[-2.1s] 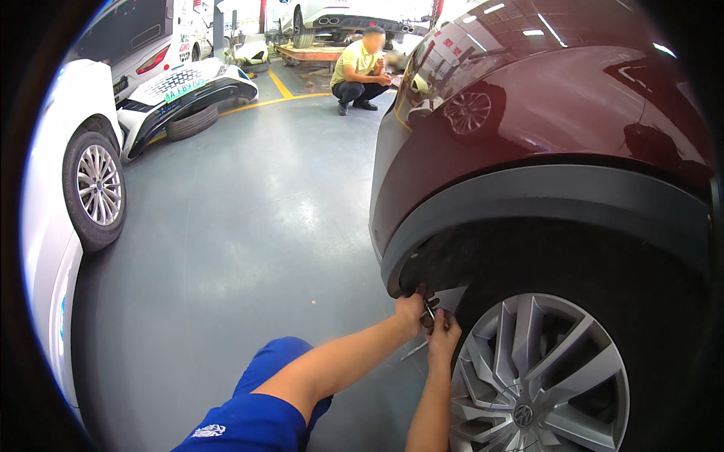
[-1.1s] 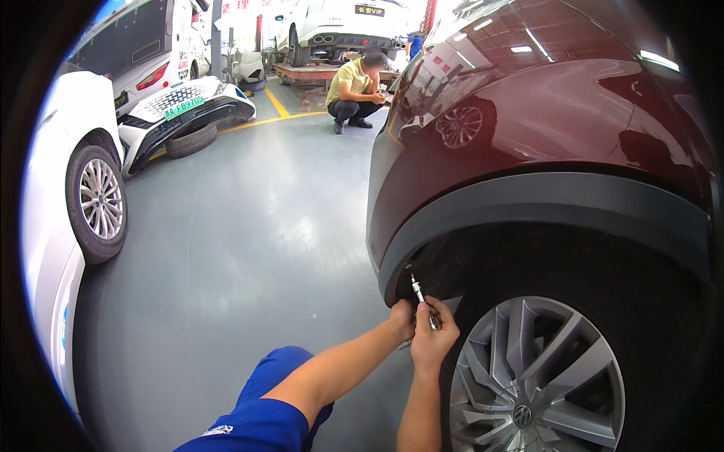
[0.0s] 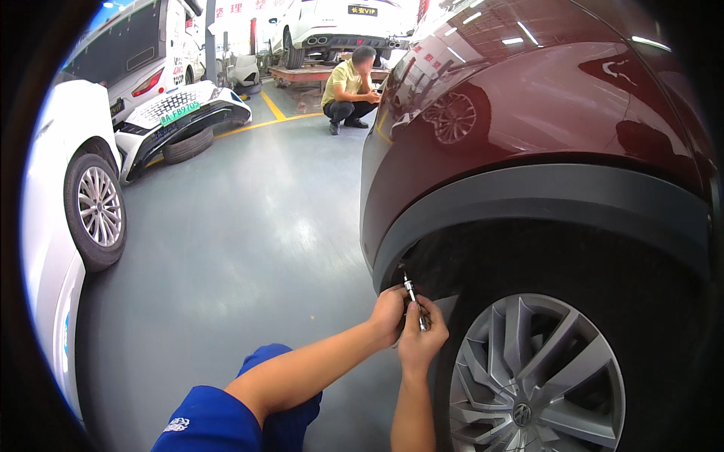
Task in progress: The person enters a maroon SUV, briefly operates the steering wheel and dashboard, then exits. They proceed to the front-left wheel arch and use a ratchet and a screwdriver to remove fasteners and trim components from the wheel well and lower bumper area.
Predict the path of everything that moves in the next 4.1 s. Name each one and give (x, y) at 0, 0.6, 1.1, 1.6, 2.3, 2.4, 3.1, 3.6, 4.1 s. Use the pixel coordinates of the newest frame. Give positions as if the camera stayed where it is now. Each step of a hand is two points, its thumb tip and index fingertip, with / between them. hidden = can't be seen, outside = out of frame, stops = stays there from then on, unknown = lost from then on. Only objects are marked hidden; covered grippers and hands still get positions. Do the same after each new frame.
chrome ratchet wrench with extension bit: (420, 314) (416, 315) (427, 314) (421, 312) (412, 313) (415, 316) (424, 314) (421, 300) (420, 305)
left hand: (412, 295)/(422, 291) (402, 281)/(409, 271) (411, 281)/(411, 283) (410, 274)/(407, 281) (415, 271)/(409, 283) (416, 271)/(410, 283) (413, 272)/(413, 281) (412, 276)/(416, 281) (408, 272)/(404, 283)
right hand: (413, 304)/(416, 298) (411, 305)/(413, 299) (431, 296)/(427, 302) (416, 298)/(420, 290) (414, 293)/(420, 286) (412, 294)/(417, 287) (423, 290)/(425, 290) (424, 288)/(421, 286) (415, 292)/(423, 278)

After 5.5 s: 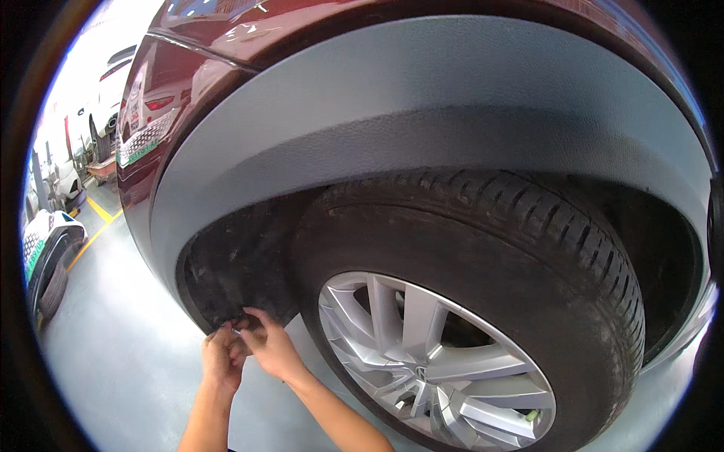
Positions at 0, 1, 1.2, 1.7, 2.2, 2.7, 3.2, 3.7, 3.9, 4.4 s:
chrome ratchet wrench with extension bit: (251, 339) (256, 344) (254, 341) (243, 337) (241, 338) (255, 343) (258, 342) (267, 349) stops
left hand: (228, 322)/(233, 331) (226, 321)/(232, 327) (226, 319)/(233, 325) (228, 324)/(230, 328) (228, 321)/(231, 323) (230, 320)/(234, 322) (237, 328)/(232, 328) (237, 326)/(214, 321) (236, 325)/(220, 329) (233, 323)/(218, 323)
right hand: (244, 333)/(246, 315) (244, 338)/(243, 316) (243, 332)/(242, 310) (243, 332)/(243, 311) (239, 331)/(241, 326) (248, 333)/(248, 342) (250, 344)/(248, 335) (253, 351)/(248, 334) (252, 348)/(247, 335) (255, 338)/(247, 333)

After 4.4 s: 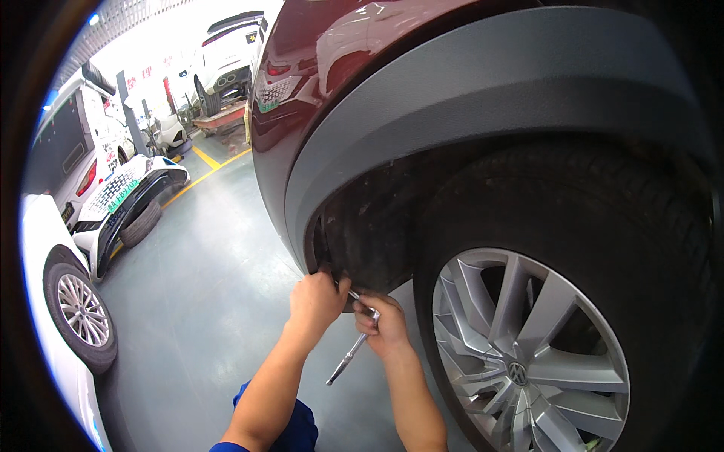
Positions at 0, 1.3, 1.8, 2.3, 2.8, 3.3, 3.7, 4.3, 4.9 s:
left hand: (343, 277)/(325, 274) (332, 273)/(331, 277) (339, 271)/(337, 280) (338, 272)/(336, 280) (338, 282)/(335, 276) (335, 283)/(329, 272) (334, 281)/(325, 270) (333, 281)/(327, 267) (331, 281)/(321, 259)

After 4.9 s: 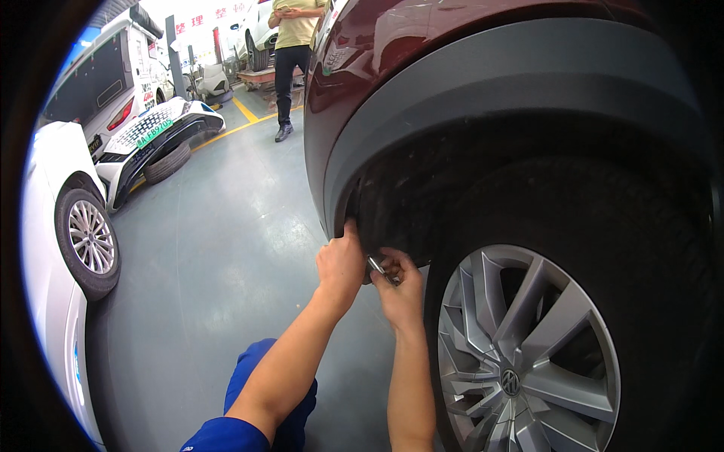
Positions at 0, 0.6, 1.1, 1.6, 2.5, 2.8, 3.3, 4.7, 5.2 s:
chrome ratchet wrench with extension bit: (386, 273) (378, 279) (383, 286) (403, 301) (412, 299) (414, 253) (399, 256) (420, 246) (421, 241)
small metal screws: hidden hidden hidden (360, 264) (344, 277) (353, 281) hidden hidden hidden
left hand: (351, 247)/(346, 224) (348, 248)/(346, 229) (352, 234)/(349, 225) (354, 253)/(363, 257) (349, 250)/(352, 260) (357, 264)/(361, 268) (377, 215)/(381, 196) (399, 199)/(404, 219) (403, 194)/(402, 215)
right hand: (374, 268)/(378, 253) (370, 269)/(370, 260) (388, 278)/(386, 274) (408, 285)/(403, 279) (397, 288)/(404, 275) (400, 236)/(403, 228) (387, 234)/(391, 225) (429, 213)/(417, 225) (432, 214)/(423, 228)

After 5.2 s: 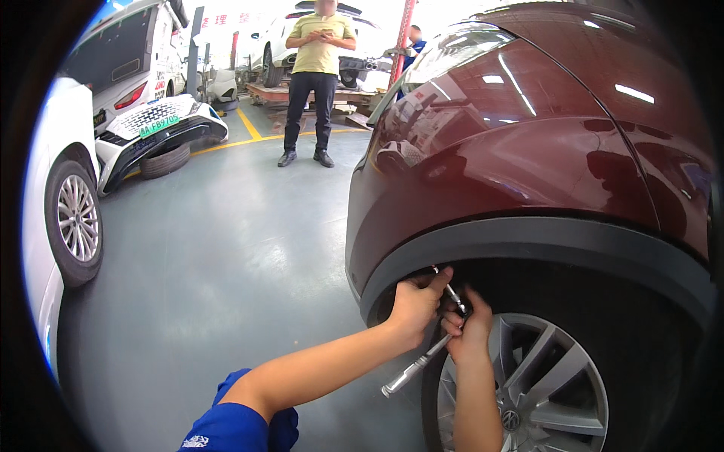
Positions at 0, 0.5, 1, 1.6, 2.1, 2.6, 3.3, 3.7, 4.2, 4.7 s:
chrome ratchet wrench with extension bit: (459, 307) (458, 307) (454, 302) (461, 305) (461, 307) (460, 308) (465, 310) (467, 310) (468, 309) (449, 353)
left hand: (454, 268)/(448, 285) (451, 269)/(448, 290) (451, 270)/(451, 283) (448, 268)/(454, 280) (445, 272)/(456, 275) (452, 270)/(456, 282) (449, 269)/(453, 280) (450, 269)/(455, 281) (448, 267)/(453, 272) (406, 309)/(408, 316)
right hand: (468, 284)/(458, 295) (464, 287)/(460, 292) (466, 285)/(458, 286) (465, 284)/(457, 281) (464, 283)/(458, 287) (456, 288)/(456, 292) (459, 286)/(458, 288) (461, 286)/(461, 285) (462, 279)/(456, 282) (449, 328)/(443, 333)

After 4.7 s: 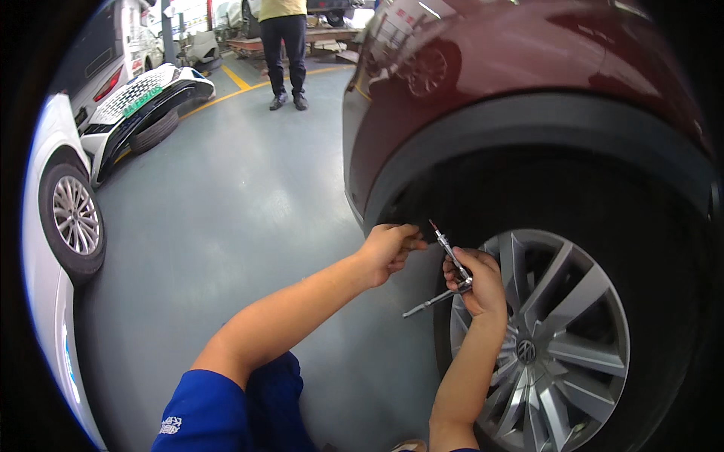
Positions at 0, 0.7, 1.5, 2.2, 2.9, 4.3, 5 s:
chrome ratchet wrench with extension bit: (460, 275) (395, 339) (438, 309) (503, 224) (507, 216) (498, 229) (518, 222)
left hand: (412, 229)/(415, 237) (335, 265)/(325, 258) (350, 272)/(347, 272) (480, 178)/(486, 166) (494, 162)/(499, 131) (513, 171)/(497, 190) (521, 171)/(501, 194)
right hand: (458, 247)/(452, 253) (386, 334)/(395, 330) (430, 303)/(434, 302) (507, 214)/(502, 196) (514, 204)/(507, 188) (501, 207)/(506, 193) (506, 204)/(506, 195)

